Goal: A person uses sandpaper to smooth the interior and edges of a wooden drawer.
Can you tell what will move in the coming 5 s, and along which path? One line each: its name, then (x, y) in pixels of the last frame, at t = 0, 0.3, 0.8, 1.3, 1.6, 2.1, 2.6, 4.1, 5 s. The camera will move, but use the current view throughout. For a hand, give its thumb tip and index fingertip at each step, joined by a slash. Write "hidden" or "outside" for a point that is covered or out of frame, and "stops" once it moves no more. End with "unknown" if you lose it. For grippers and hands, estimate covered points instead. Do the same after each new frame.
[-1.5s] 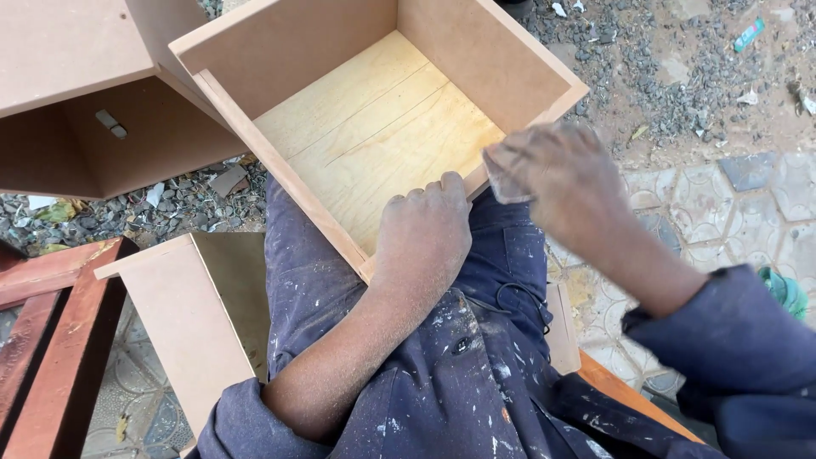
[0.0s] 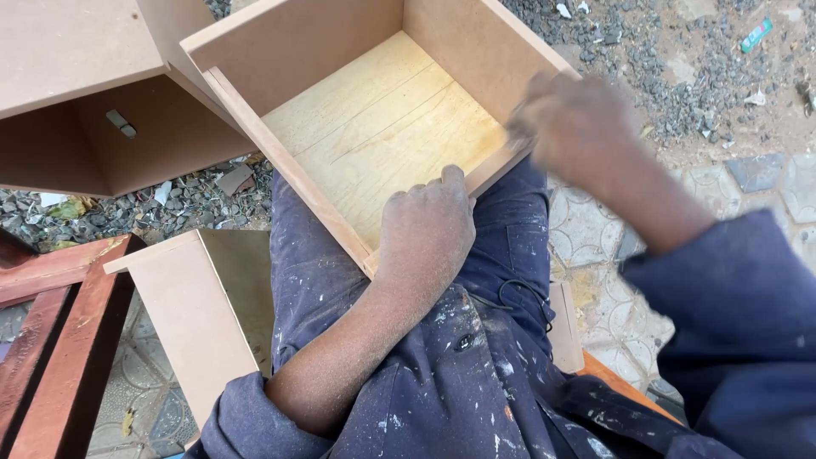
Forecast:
folded sandpaper: (533, 120) (503, 156) (519, 169) (634, 103) (617, 123) (604, 127) (604, 120) (529, 173) (587, 81)
left hand: (468, 200)/(452, 197) (468, 196)/(451, 197) (473, 199)/(452, 181) (473, 195)/(455, 193) (471, 193)/(458, 193) (469, 200)/(453, 181) (462, 200)/(454, 191) (470, 199)/(453, 179) (473, 197)/(457, 192)
right hand: (541, 140)/(508, 134) (524, 166)/(486, 142) (513, 194)/(536, 120) (615, 93)/(618, 89) (618, 96)/(622, 76) (573, 98)/(603, 82) (571, 90)/(610, 78) (534, 138)/(555, 129) (611, 27)/(615, 45)

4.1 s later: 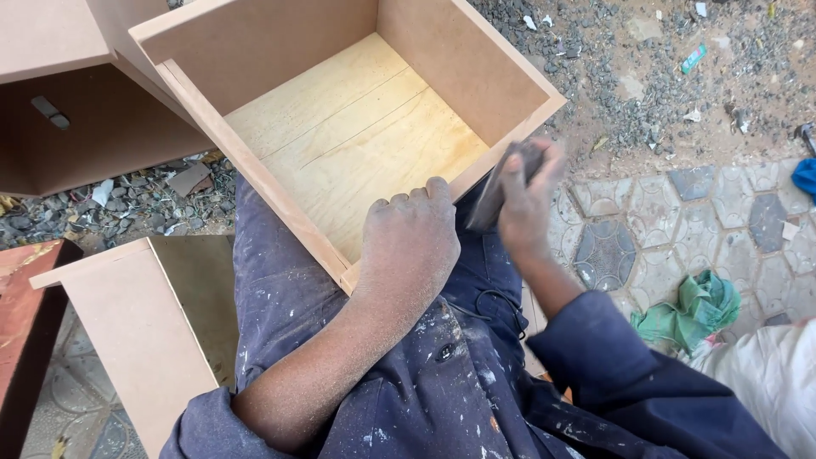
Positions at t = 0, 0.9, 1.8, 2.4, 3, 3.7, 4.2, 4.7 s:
folded sandpaper: (502, 185) (557, 97) (534, 104) (511, 166) (511, 156) (488, 163) (507, 121) (501, 147)
left hand: (446, 210)/(429, 190) (448, 209)/(434, 203) (449, 208)/(432, 208) (447, 204)/(430, 189) (437, 214)/(432, 199) (434, 215)/(432, 192) (431, 210)/(430, 188) (434, 211)/(431, 199)
right hand: (509, 151)/(527, 143) (582, 48)/(582, 64) (531, 90)/(560, 47) (536, 128)/(552, 123) (498, 176)/(476, 157) (492, 174)/(462, 167) (512, 120)/(505, 132) (488, 150)/(480, 168)

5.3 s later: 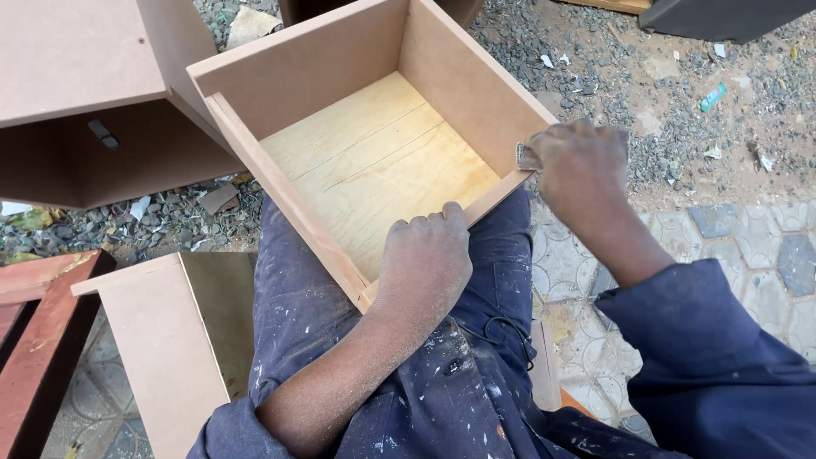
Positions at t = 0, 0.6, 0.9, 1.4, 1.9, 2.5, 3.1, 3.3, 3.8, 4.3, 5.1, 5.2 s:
folded sandpaper: (548, 153) (516, 200) (540, 177) (519, 191) (503, 215) (541, 180) (501, 222) (553, 165) (543, 174) (510, 218) (602, 151) (601, 150)
right hand: (557, 151)/(538, 156) (536, 223)/(511, 183) (549, 193)/(533, 167) (522, 228)/(525, 163) (502, 250)/(498, 180) (538, 214)/(544, 154) (497, 256)/(495, 190) (544, 201)/(561, 138) (542, 207)/(541, 165) (513, 247)/(494, 197) (612, 184)/(597, 128) (616, 184)/(593, 126)

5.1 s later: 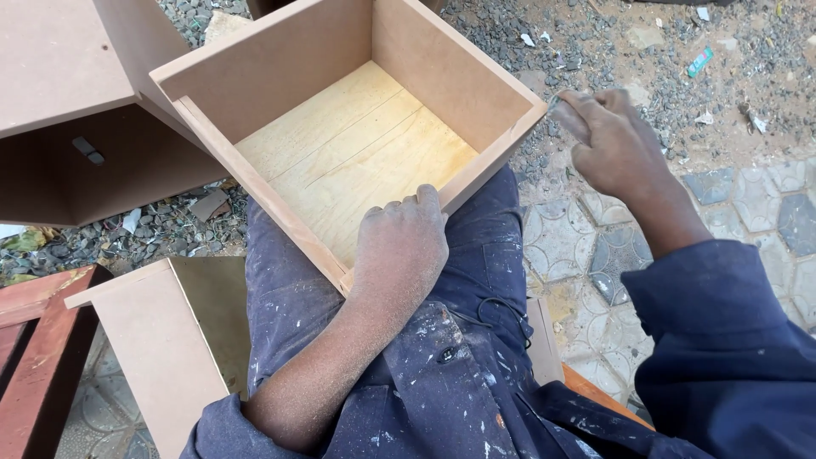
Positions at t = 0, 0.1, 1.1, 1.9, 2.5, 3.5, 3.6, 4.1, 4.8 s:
wooden drawer: (349, 136) (348, 136) (347, 136) (344, 136) (343, 138) (374, 133) (378, 135) (385, 142) (376, 146)
folded sandpaper: (573, 119) (571, 117) (574, 119) (541, 155) (540, 160) (518, 180) (521, 162) (533, 137) (485, 174)
left hand: (442, 217)/(421, 201) (441, 217)/(422, 202) (441, 219)/(421, 203) (441, 220)/(423, 209) (439, 222)/(420, 211) (445, 220)/(424, 218) (445, 218)/(425, 213) (432, 224)/(423, 216) (463, 217)/(392, 178)
right hand: (585, 150)/(566, 96) (589, 150)/(561, 94) (543, 124)/(541, 123) (512, 168)/(505, 163) (520, 157)/(503, 154) (492, 192)/(475, 167) (503, 180)/(486, 158) (528, 148)/(501, 130) (491, 198)/(431, 199)

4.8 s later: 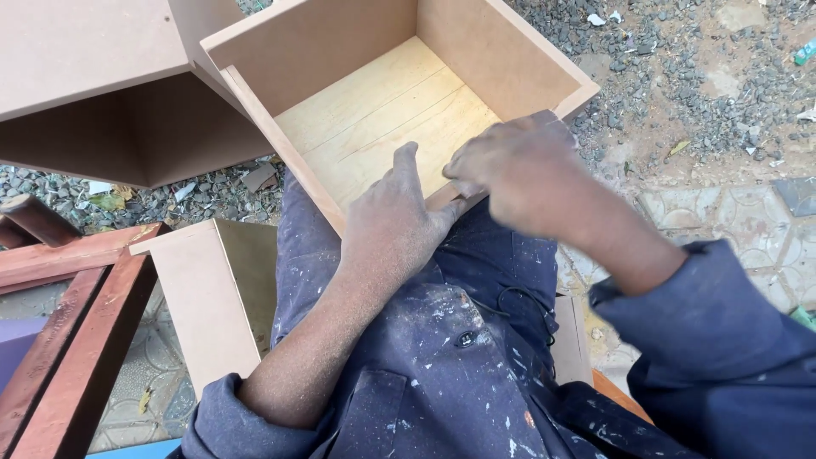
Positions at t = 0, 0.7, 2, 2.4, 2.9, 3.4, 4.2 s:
wooden drawer: (395, 117) (391, 101) (395, 110) (405, 101) (403, 98) (386, 101) (369, 97)
folded sandpaper: (510, 153) (540, 128) (526, 146) (586, 124) (580, 148) (582, 172) (562, 137)
left hand: (478, 195)/(412, 153) (455, 185)/(435, 160) (446, 189)/(433, 193) (442, 203)/(475, 150) (503, 165)/(500, 121) (466, 187)/(456, 167) (463, 190)/(445, 174)
right hand: (514, 179)/(452, 178) (519, 143)/(493, 129) (518, 173)/(525, 115) (574, 148)/(602, 81) (551, 149)/(601, 94) (575, 132)/(604, 99) (537, 113)/(563, 97)

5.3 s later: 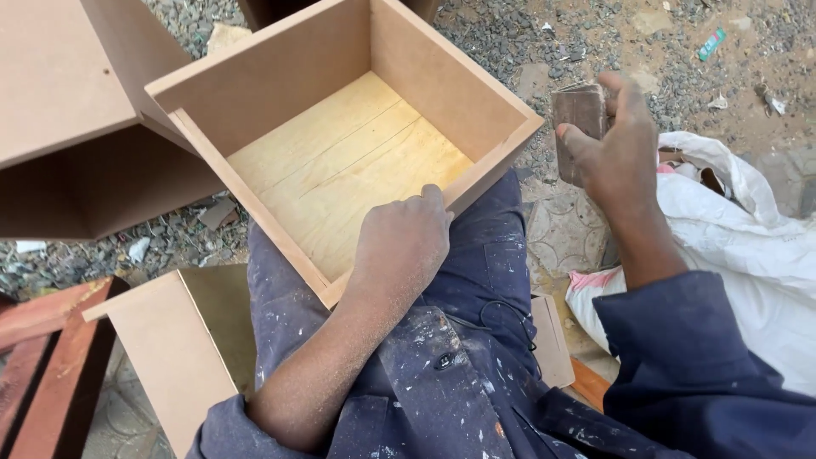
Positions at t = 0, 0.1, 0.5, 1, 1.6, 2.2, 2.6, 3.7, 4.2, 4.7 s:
folded sandpaper: (579, 130) (566, 120) (492, 162) (534, 132) (515, 180) (501, 195) (516, 180) (542, 146) (498, 200) (565, 154)
left hand: (450, 214)/(425, 221) (450, 210)/(428, 218) (445, 215)/(418, 191) (443, 217)/(420, 199) (447, 217)/(423, 213) (447, 215)/(421, 210) (446, 216)/(422, 204) (444, 208)/(425, 226) (437, 209)/(424, 218) (443, 209)/(427, 214)
right hand: (564, 129)/(599, 79) (552, 133)/(564, 104) (491, 178)/(467, 175) (543, 145)/(517, 113) (502, 183)/(479, 158) (495, 201)/(471, 188) (491, 190)/(474, 188) (524, 132)/(504, 138) (468, 198)/(461, 190) (545, 138)/(576, 99)

